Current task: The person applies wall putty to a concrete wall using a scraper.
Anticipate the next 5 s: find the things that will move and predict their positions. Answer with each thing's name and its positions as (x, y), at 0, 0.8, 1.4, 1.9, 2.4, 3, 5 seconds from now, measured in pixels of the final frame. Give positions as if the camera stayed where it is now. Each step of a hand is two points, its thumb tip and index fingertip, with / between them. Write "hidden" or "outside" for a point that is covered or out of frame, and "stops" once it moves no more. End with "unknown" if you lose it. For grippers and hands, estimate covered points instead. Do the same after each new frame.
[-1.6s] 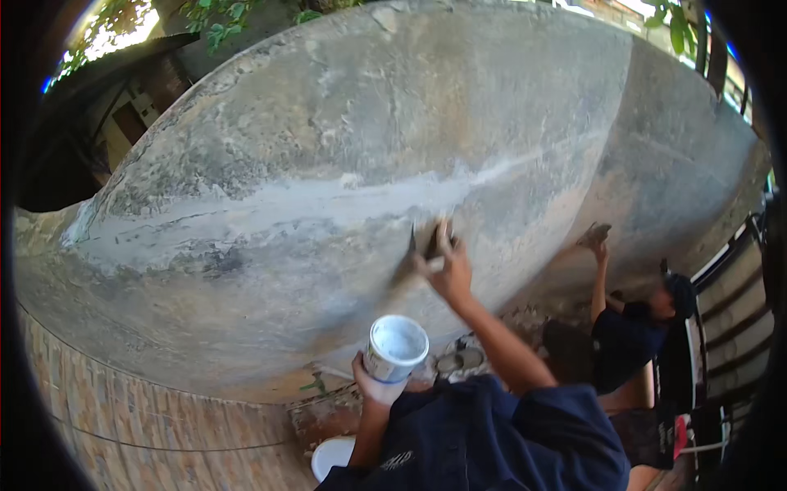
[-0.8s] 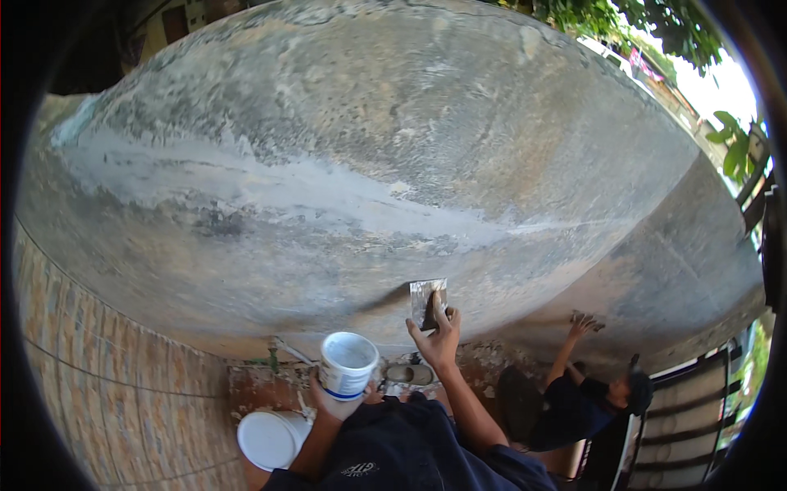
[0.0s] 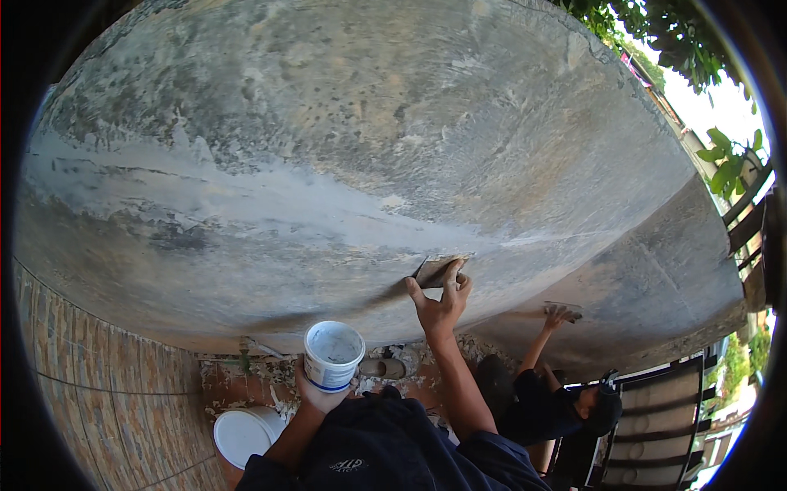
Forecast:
small white putty tub with blue label: (332, 356) (334, 358) (324, 335) (342, 359) (355, 355) (345, 363) (338, 367)
flat rectangular metal scraper: (440, 273) (473, 262) (399, 351) (357, 360) (383, 363) (476, 310) (460, 261)
left hand: (298, 353)/(339, 343) (302, 355)/(341, 346) (270, 328)/(298, 297) (306, 344)/(338, 329) (316, 343)/(336, 324) (310, 356)/(343, 349) (305, 358)/(338, 356)
right hand: (409, 282)/(456, 258) (441, 282)/(489, 257) (427, 387)/(403, 338) (375, 386)/(349, 349) (390, 390)/(389, 354) (509, 318)/(456, 309) (436, 284)/(480, 248)

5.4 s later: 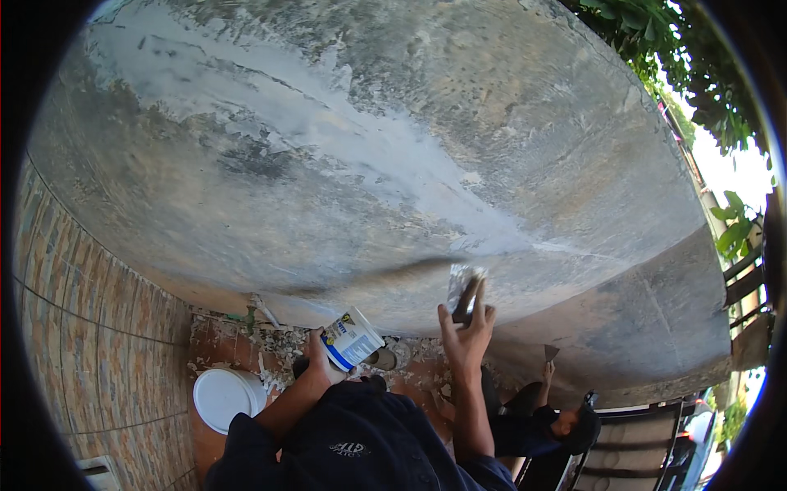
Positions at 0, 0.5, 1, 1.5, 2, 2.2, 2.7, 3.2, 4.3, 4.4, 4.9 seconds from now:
small white putty tub with blue label: (350, 340) (348, 340) (351, 338) (344, 334) (344, 335) (339, 331) (343, 336) (332, 330) (329, 328) (332, 327) (337, 323)
flat rectangular metal scraper: (465, 292) (451, 279) (495, 257) (441, 302) (439, 284) (426, 308) (493, 256) (445, 295) (447, 261) (444, 265) (435, 283)
left hand: (319, 325)/(351, 326) (319, 328)/(350, 329) (320, 324)/(354, 327) (314, 324)/(346, 325) (313, 322)/(346, 323) (313, 318)/(347, 322) (318, 324)/(353, 332) (304, 321)/(340, 325) (303, 318)/(337, 324) (307, 316)/(339, 322) (314, 313)/(344, 317)
right hand: (440, 308)/(481, 281) (429, 289)/(463, 269) (458, 277)/(505, 251) (422, 320)/(459, 290) (416, 299)/(449, 272) (408, 324)/(436, 297) (466, 279)/(508, 250) (424, 314)/(453, 288) (424, 280)/(455, 252) (422, 283)/(452, 256) (417, 300)/(442, 276)

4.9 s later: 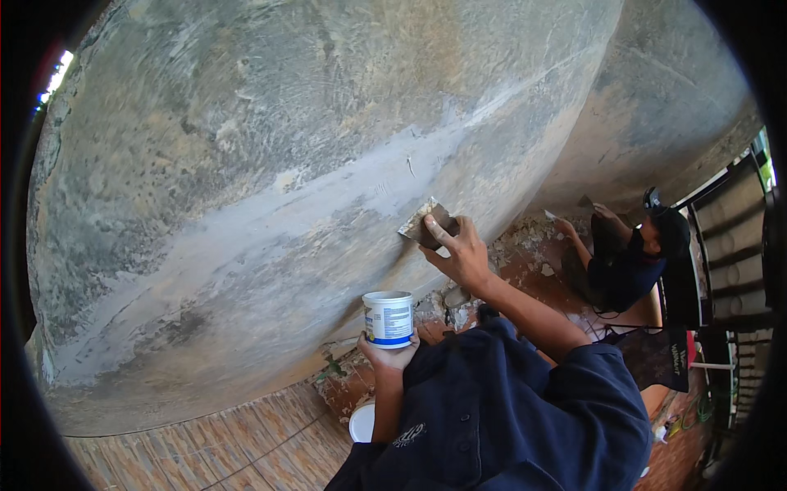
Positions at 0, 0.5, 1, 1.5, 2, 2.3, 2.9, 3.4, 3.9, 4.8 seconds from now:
small white putty tub with blue label: (389, 319) (394, 325) (389, 330) (400, 327) stops
flat rectangular metal scraper: (428, 226) (438, 179) (438, 201) (451, 248) (391, 202) (400, 211) (435, 247) (423, 187) (444, 230) (479, 171)
left hand: (365, 327)/(390, 309) (370, 334)/(397, 316) (366, 338)/(390, 319) (374, 333)/(404, 316) (370, 337)/(397, 319) (368, 336)/(395, 318) (373, 333)/(399, 315) (372, 335)/(397, 319) stops
right hand: (428, 253)/(426, 218) (428, 224)/(446, 162) (434, 232)/(439, 185) (447, 275)/(458, 230) (390, 242)/(396, 184) (400, 248)/(402, 200) (432, 276)/(439, 233) (418, 224)/(426, 172) (441, 256)/(447, 219) (462, 205)/(493, 152)

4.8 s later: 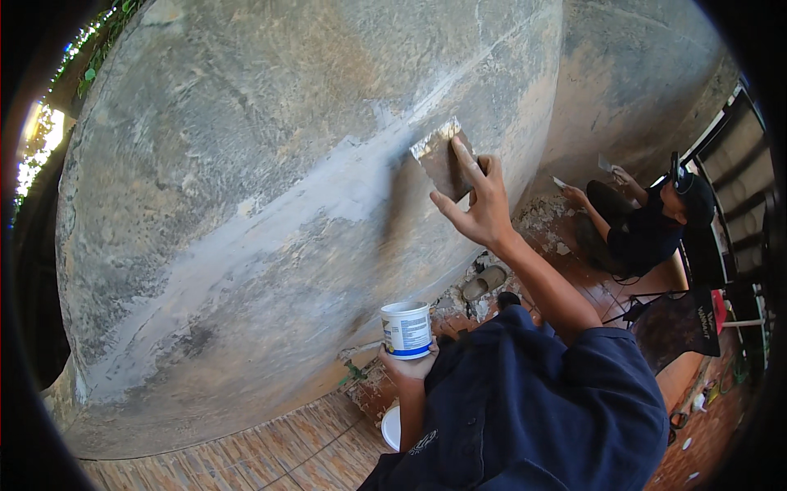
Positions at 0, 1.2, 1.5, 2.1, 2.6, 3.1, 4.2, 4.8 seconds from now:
small white putty tub with blue label: (406, 330) (428, 310) (409, 314) (416, 317) (416, 317) (426, 310) (400, 333) (409, 325)
flat rectangular metal scraper: (444, 161) (418, 131) (439, 178) (427, 204) (484, 254) (500, 264) (458, 273) (472, 273)
left hand: (385, 338)/(407, 320) (401, 317)/(434, 300) (385, 324)/(408, 307) (389, 327)/(419, 308) (396, 320)/(425, 302) (400, 315)/(430, 296) (374, 349)/(395, 323) (379, 339)/(405, 316)
right hand: (435, 198)/(454, 140) (414, 180)/(430, 117) (435, 214)/(443, 162) (418, 234)/(436, 186) (477, 261)/(477, 267) (494, 248)/(487, 258) (460, 260)/(451, 276) (473, 256)/(463, 272)

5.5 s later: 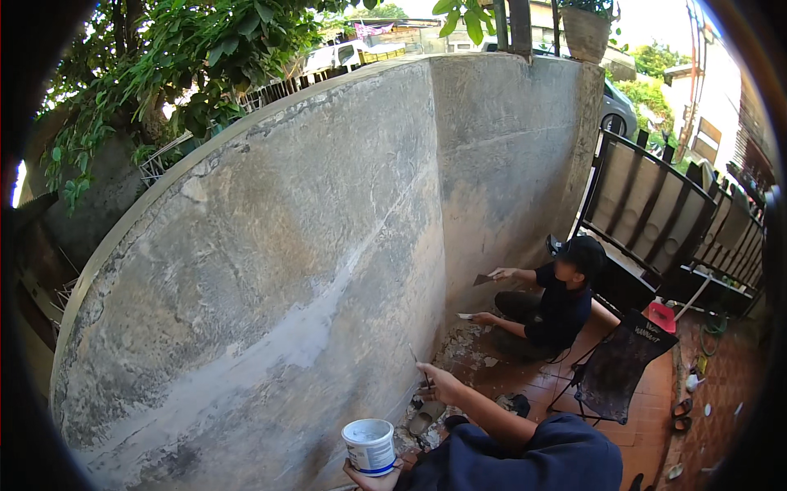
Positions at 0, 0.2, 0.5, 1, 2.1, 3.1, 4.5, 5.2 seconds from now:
small white putty tub with blue label: (370, 447) (372, 450) (378, 446) (369, 460) (368, 457) (379, 455) (369, 460) (360, 465)
flat rectangular metal scraper: (421, 367) (420, 391) (390, 304) (340, 334) (350, 331) (331, 293) (372, 400) (366, 394)
left hand: (347, 456)/(364, 436) (346, 458)/(368, 440) (348, 454)/(377, 436) (343, 471)/(370, 449) (344, 472)/(363, 451) (351, 472)/(369, 452) (346, 477)/(365, 454) (341, 480)/(357, 459)
right hand: (416, 365)/(416, 376) (412, 379)/(413, 387) (388, 325)/(391, 305) (335, 359)/(338, 323) (353, 360)/(352, 327) (331, 327)/(325, 279) (379, 414)/(359, 388) (374, 413)/(364, 392)

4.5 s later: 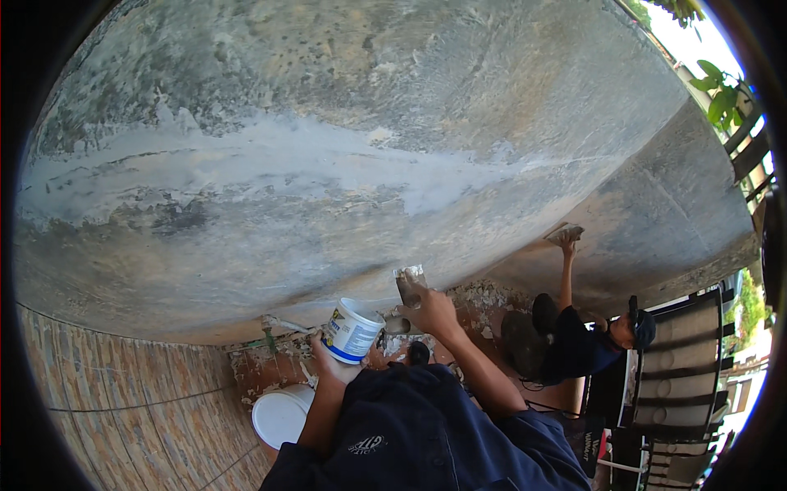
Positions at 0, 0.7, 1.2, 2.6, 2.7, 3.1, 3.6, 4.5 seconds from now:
small white putty tub with blue label: (352, 331) (340, 329) (350, 331) (421, 349) (415, 341) (422, 334) (441, 356) (379, 351)
flat rectangular metal scraper: (412, 286) (408, 275) (522, 196) (519, 265) (493, 290) (487, 341) (479, 362) (562, 271)
left hand: (318, 329)/(353, 323) (311, 328)/(343, 321) (322, 327)/(358, 327) (419, 356)/(411, 341) (424, 361)/(395, 339) (382, 318)/(405, 287) (404, 336)/(443, 315) (369, 374)/(366, 348)
right hand: (405, 302)/(411, 266) (398, 297)/(408, 272) (498, 219)/(520, 190) (536, 291)/(516, 258) (519, 301)/(494, 283) (489, 371)/(479, 341) (496, 385)/(478, 362) (585, 282)/(549, 260)

